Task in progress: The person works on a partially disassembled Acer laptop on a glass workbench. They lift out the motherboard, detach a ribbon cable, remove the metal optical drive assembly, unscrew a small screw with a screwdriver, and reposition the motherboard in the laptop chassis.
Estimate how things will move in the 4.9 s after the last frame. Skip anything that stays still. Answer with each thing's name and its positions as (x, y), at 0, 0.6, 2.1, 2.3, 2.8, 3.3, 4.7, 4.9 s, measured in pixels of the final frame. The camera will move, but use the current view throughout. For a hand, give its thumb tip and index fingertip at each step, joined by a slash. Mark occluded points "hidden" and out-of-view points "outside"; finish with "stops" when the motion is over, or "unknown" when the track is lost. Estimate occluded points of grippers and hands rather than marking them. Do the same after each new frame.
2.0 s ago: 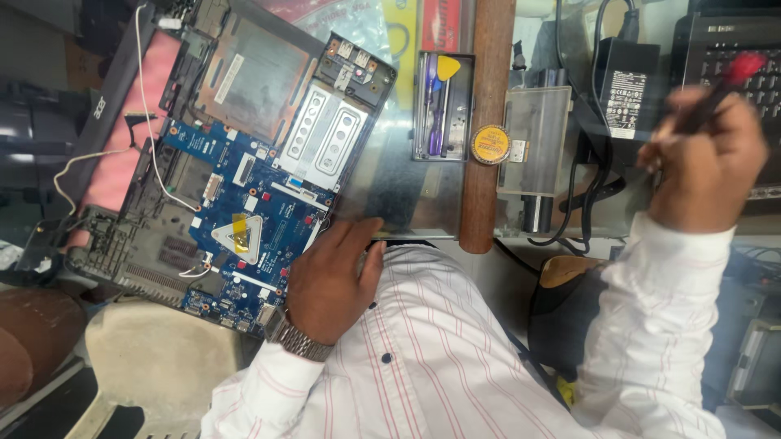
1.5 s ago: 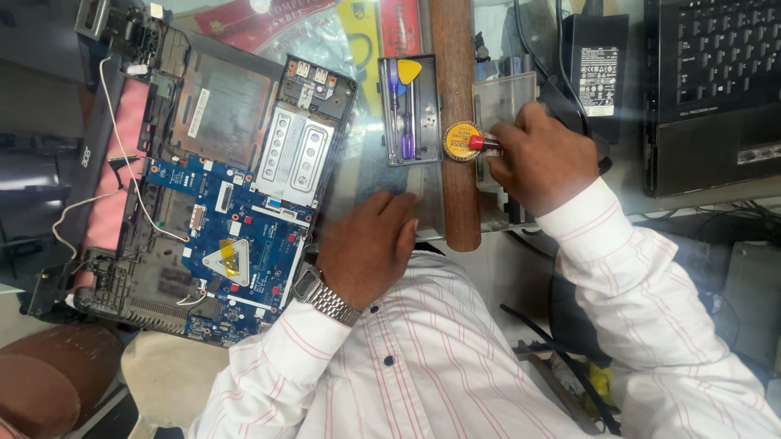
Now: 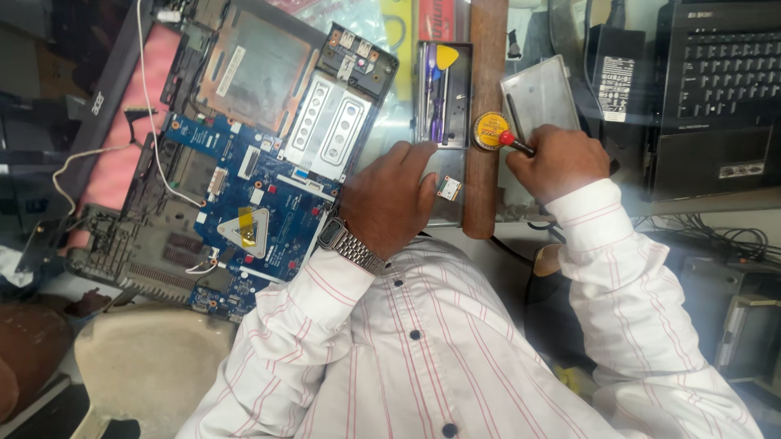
black screwdriver with red cap: (522, 146) (532, 156) (603, 118) (589, 109) (584, 130) (608, 127) (590, 102) (582, 91)
left hand: (434, 179)/(432, 147) (450, 181)/(445, 165) (435, 183)/(421, 172) (433, 186)/(418, 175) (430, 190)/(415, 182) (452, 189)/(441, 168) (419, 181)/(411, 168) (404, 189)/(397, 172)
right hand: (515, 156)/(533, 157) (512, 166)/(505, 163) (609, 109)/(627, 96) (593, 101)/(610, 85) (585, 124)/(597, 110) (618, 115)/(635, 109) (596, 89)/(610, 83) (588, 83)/(604, 76)

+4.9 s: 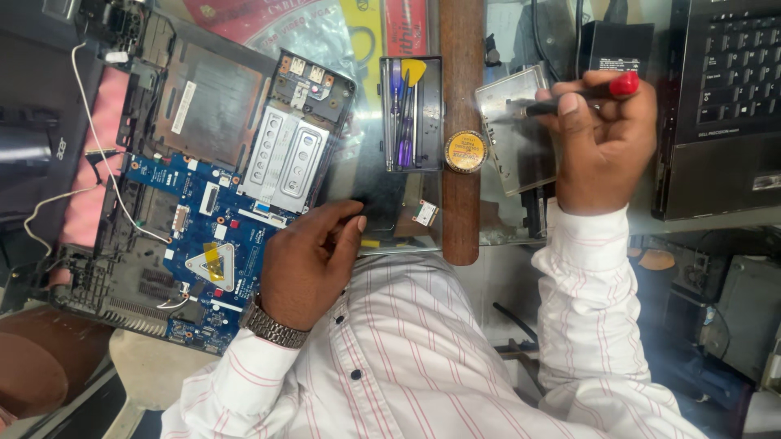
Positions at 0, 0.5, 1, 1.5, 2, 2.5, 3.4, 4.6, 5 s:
black screwdriver with red cap: (564, 104) (567, 106) (453, 152) (348, 217) (129, 149) (50, 120) (56, 126) (64, 128) (40, 137)
left hand: (361, 223)/(356, 204) (383, 215)/(369, 180) (356, 231)/(346, 216) (303, 263)/(297, 257) (237, 248)/(189, 224) (132, 301)/(98, 289) (124, 305)/(91, 297) (123, 332)/(93, 322) (122, 331)/(93, 322)
right hand: (570, 96)/(590, 85) (583, 102)/(599, 82) (474, 144)/(476, 124) (347, 227)/(369, 139) (157, 145)/(68, 106) (72, 112)/outside (57, 119)/(27, 106) (73, 137)/(38, 114) (63, 146)/outside

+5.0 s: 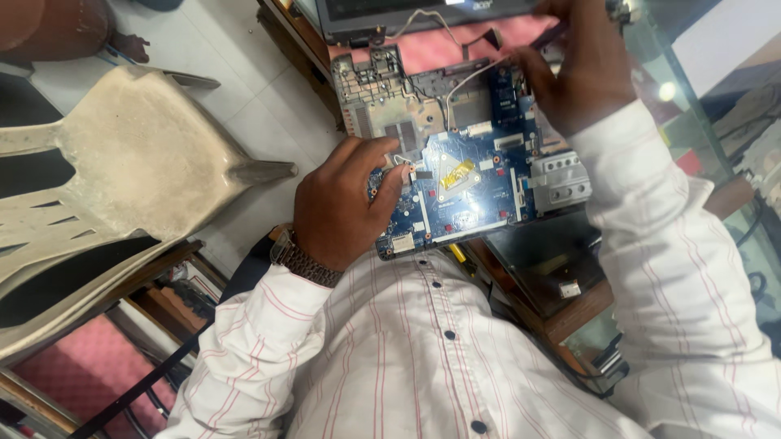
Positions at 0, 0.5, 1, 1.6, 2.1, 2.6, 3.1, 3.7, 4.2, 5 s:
black screwdriver with red cap: (543, 40) (547, 42) (536, 44) (652, 75) (729, 382) (668, 338) (706, 369) (699, 378) (701, 383) (702, 389)
left hand: (403, 171)/(394, 144) (406, 177)/(397, 150) (404, 183)/(396, 154) (434, 188)/(429, 159) (563, 283)/(574, 259) (551, 275)/(566, 252) (600, 301)/(615, 283) (632, 321)/(633, 315) (642, 326)/(648, 319) (649, 335)/(657, 325)
right hand: (527, 50)/(552, 15) (522, 46)/(558, 12) (515, 45)/(537, 10) (654, 83)/(669, 72) (725, 367)/outside (662, 329)/(712, 342) (703, 358)/(757, 378) (699, 372)/(751, 396) (701, 379)/(754, 403) (706, 380)/(754, 411)

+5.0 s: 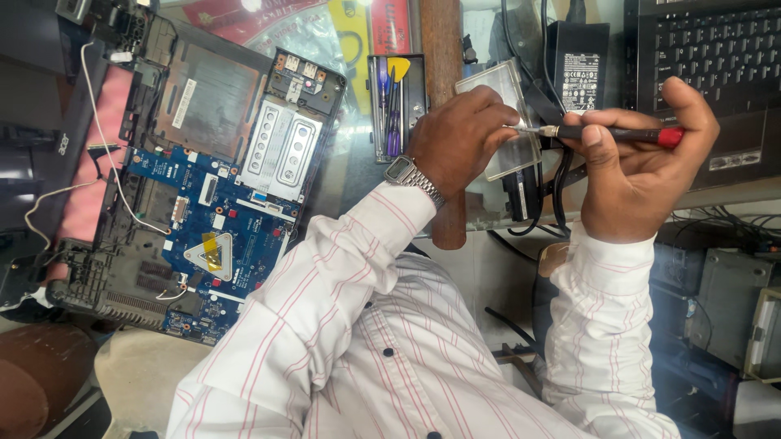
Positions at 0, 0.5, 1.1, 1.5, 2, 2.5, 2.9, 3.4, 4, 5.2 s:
black screwdriver with red cap: (598, 133) (595, 126) (537, 75) (363, 67) (217, 240) (218, 111) (243, 87) (219, 111) (203, 121) (203, 117)
left hand: (517, 137)/(513, 121) (500, 130)/(494, 114) (285, 212)/(240, 175) (185, 313)/(137, 313) (235, 302)/(221, 282) (217, 303)/(220, 285) (213, 305)/(218, 290) (213, 306)/(219, 290) (216, 305)/(218, 284) (237, 306)/(228, 281)
right hand: (589, 124)/(662, 96) (570, 127)/(662, 88) (535, 80)/outside (381, 43)/(381, 41) (221, 241)/(170, 196) (215, 121)/(171, 33) (253, 95)/(211, 14) (228, 121)/(175, 65) (211, 124)/(154, 90) (217, 125)/(155, 98)

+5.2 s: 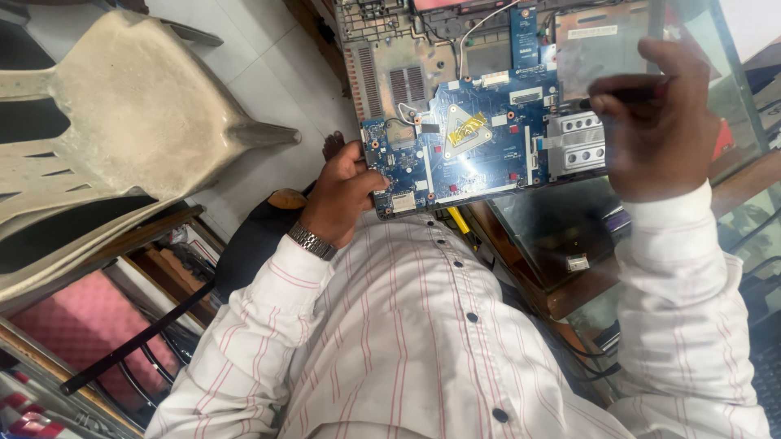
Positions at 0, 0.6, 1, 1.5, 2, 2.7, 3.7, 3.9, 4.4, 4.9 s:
black screwdriver with red cap: (622, 95) (618, 97) (622, 103) (668, 129) (688, 289) (627, 388) (652, 339) (650, 338) (670, 359) (674, 365)
left hand: (383, 178)/(389, 151) (383, 179)/(390, 151) (382, 181)/(390, 151) (370, 159)/(354, 126) (614, 258)/(609, 245) (603, 309)/(606, 300) (593, 283)/(600, 273) (596, 281)/(603, 271) (627, 296)/(633, 282) (634, 310)/(637, 297)
right hand: (600, 101)/(646, 59) (599, 105)/(640, 55) (601, 95)/(652, 69) (645, 123)/(711, 97) (691, 281)/(740, 295) (635, 386)/(649, 410) (651, 329)/(685, 351) (650, 327)/(686, 349) (667, 357)/(708, 379) (671, 367)/(712, 388)

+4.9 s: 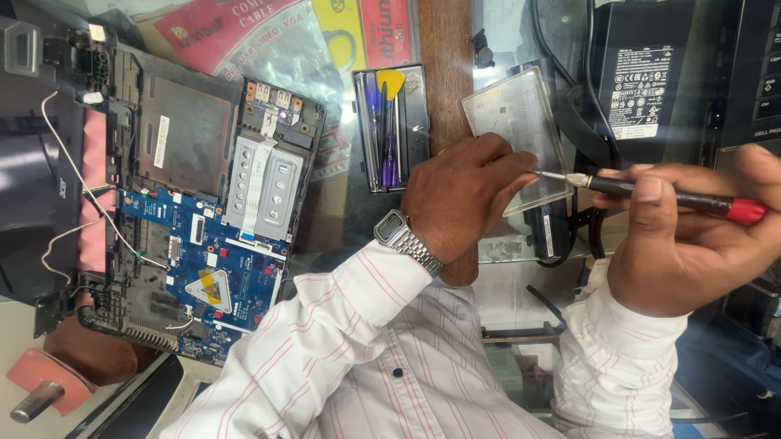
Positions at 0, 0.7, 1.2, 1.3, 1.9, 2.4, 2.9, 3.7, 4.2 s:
black screwdriver with red cap: (647, 191) (651, 195) (649, 200) (649, 201) (649, 194) (652, 199) (655, 197) (594, 195) (240, 189)
left hand: (534, 184)/(529, 163) (538, 181)/(535, 161) (529, 189)/(541, 157) (532, 185)/(542, 157) (538, 187)/(525, 172) (535, 187)/(537, 167) (538, 186)/(528, 167) (456, 205)/(450, 182) (214, 275)/(153, 252)
right hand: (646, 198)/(729, 170) (644, 197)/(732, 174) (637, 197)/(730, 178) (637, 195)/(724, 180) (644, 200)/(728, 169) (638, 214)/(732, 181) (646, 206)/(745, 172) (580, 193)/(684, 147) (257, 187)/(197, 143)

